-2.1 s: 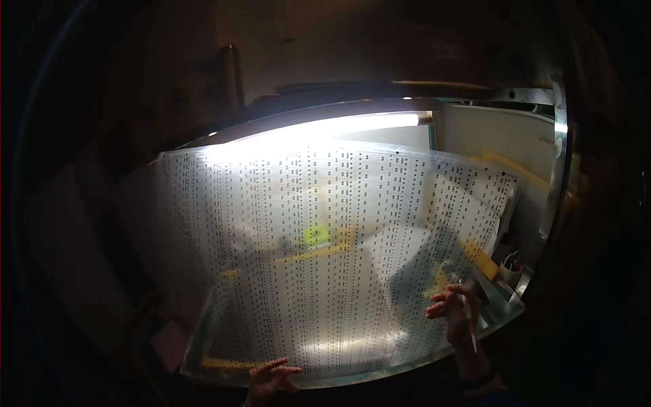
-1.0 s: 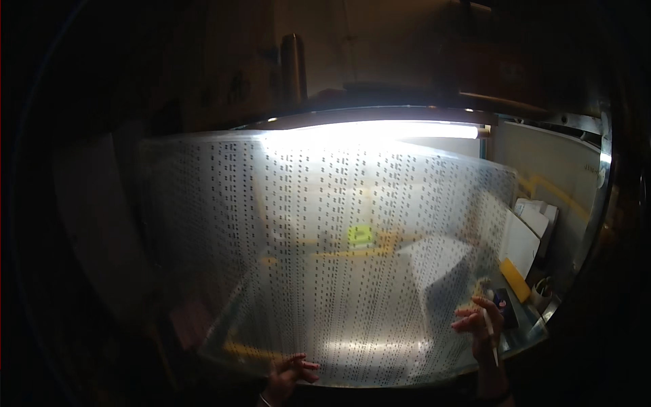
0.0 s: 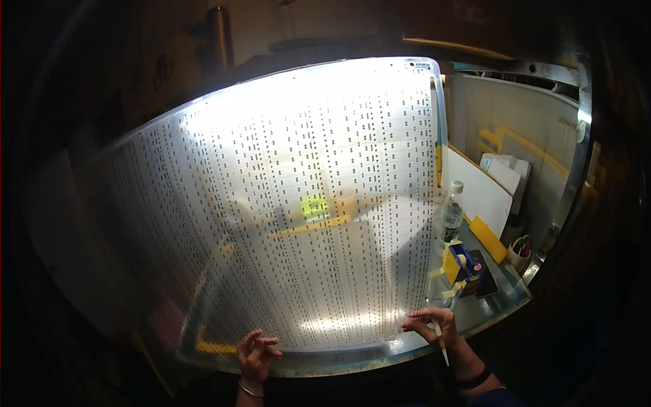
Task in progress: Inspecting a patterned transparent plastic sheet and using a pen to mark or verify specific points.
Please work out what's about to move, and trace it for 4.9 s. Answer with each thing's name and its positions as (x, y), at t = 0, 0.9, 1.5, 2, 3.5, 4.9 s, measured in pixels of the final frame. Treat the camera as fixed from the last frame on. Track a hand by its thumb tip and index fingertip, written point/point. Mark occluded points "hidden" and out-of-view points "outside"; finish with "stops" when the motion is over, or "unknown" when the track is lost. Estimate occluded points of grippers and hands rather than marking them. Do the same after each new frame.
transparent patterned plastic sheet: (280, 209) (287, 214) (284, 226) (281, 226) (336, 297) (335, 303)
white pen tool with brown band: (441, 343) (449, 342) (451, 346) (458, 346) (460, 338) (402, 351)
left hand: (255, 339)/(259, 330) (256, 342)/(259, 329) (249, 353)/(252, 343) (242, 354)/(246, 344) (345, 380)/(346, 364) (355, 376)/(351, 363)
right hand: (407, 326)/(407, 318) (410, 325)/(413, 310) (414, 327)/(416, 313) (420, 325)/(423, 313) (448, 310)/(457, 291) (370, 356)/(374, 356)

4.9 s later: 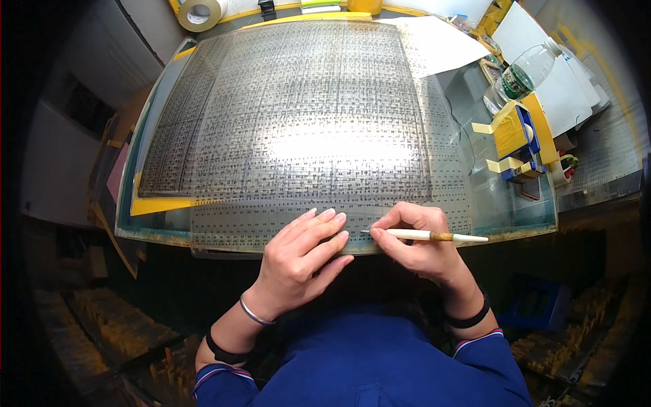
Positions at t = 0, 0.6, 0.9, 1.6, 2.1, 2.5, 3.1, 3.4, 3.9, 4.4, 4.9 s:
white pen tool with brown band: (425, 235) (447, 217) (462, 211) (452, 224) (442, 238) (441, 250) (445, 254) stops
left hand: (346, 257)/(345, 236) (345, 257)/(346, 233) (348, 257)/(347, 218) (369, 269)/(361, 266) (380, 270)/(361, 257) (382, 271)/(361, 258) (384, 273)/(363, 258) stops
right hand: (375, 229)/(381, 228) (402, 210)/(402, 212) (428, 188)/(421, 188) (393, 232)/(408, 246) (386, 252)/(400, 255) (388, 261)/(406, 261) (390, 268)/(408, 266) (389, 270)/(403, 268) stops

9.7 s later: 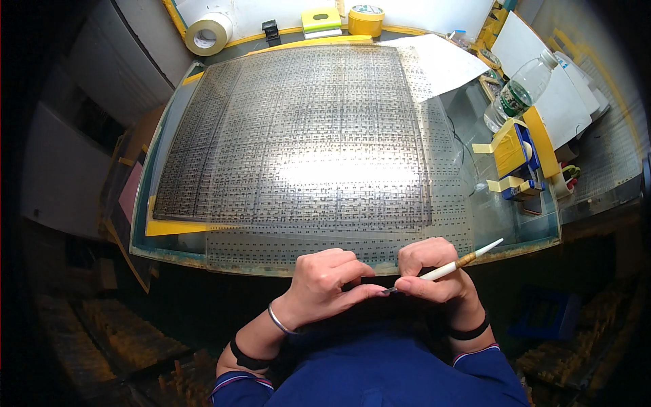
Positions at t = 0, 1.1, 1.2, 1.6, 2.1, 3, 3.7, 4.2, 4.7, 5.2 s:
white pen tool with brown band: (448, 268) (455, 262) (455, 261) (454, 259) (480, 252) (471, 250) stops
left hand: (383, 292)/(365, 278) (370, 318)/(360, 303) (347, 317)/(343, 310) (215, 277)/(217, 264) (158, 252)/(182, 240) (233, 259)/(223, 215) (239, 249)/(246, 233) (239, 248)/(250, 237) (230, 255)/(240, 237) (223, 233)/(233, 220)
right hand: (394, 286)/(413, 286) (408, 276)/(427, 280) (408, 274)/(428, 278) (412, 270)/(428, 276) (460, 210)/(452, 201) (441, 224)/(443, 214) (440, 225)/(443, 216) stops

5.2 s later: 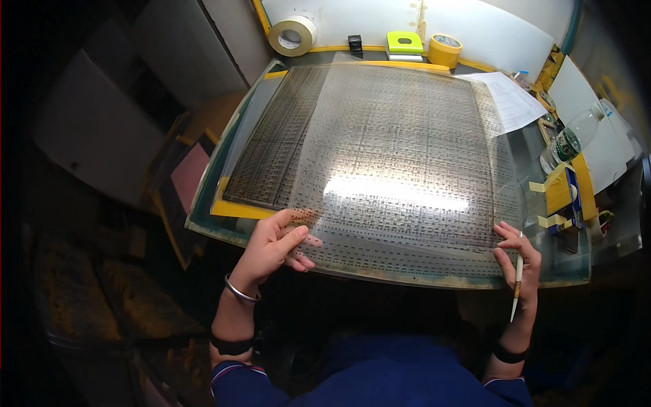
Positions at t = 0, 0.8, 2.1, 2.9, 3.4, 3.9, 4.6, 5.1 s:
transparent patterned plastic sheet: (407, 163) (366, 170) (375, 183) (374, 184) (374, 183) hidden hidden (374, 183)
white pen tool with brown band: (517, 279) (519, 292) (479, 281) (478, 281) (478, 280) (480, 280) (479, 280) (476, 285)
left hand: (304, 226)/(312, 216) (380, 285)/(393, 299) (377, 253)/(380, 246) stops
right hand: (497, 252)/(502, 246) (509, 257)/(474, 243) (441, 272)/(443, 270) (442, 276)/(443, 271) (443, 274)/(444, 271) (443, 273)/(445, 270) (442, 273)/(445, 271) (439, 282)/(439, 277)

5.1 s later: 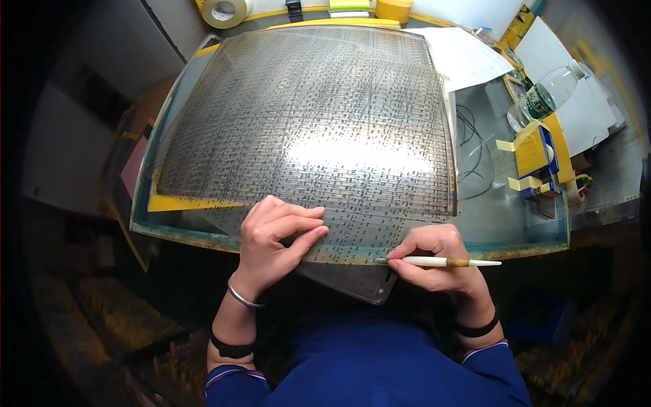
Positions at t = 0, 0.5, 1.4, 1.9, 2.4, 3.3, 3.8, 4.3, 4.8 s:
transparent patterned plastic sheet: (315, 151) (310, 151) (314, 149) (315, 149) (313, 150) (309, 151) (303, 154) (307, 151) (326, 147)
white pen tool with brown band: (439, 261) (397, 268) (449, 255) (448, 257) (442, 259) (440, 272) (457, 302) (462, 283) (488, 238)
right hand: (394, 260)/(395, 254) (357, 263)/(352, 255) (405, 248)/(406, 243) (407, 249)/(408, 246) (402, 251)/(402, 246) (397, 247)/(392, 232) (413, 296)/(398, 300) (428, 262)/(413, 254) (459, 203)/(441, 186)

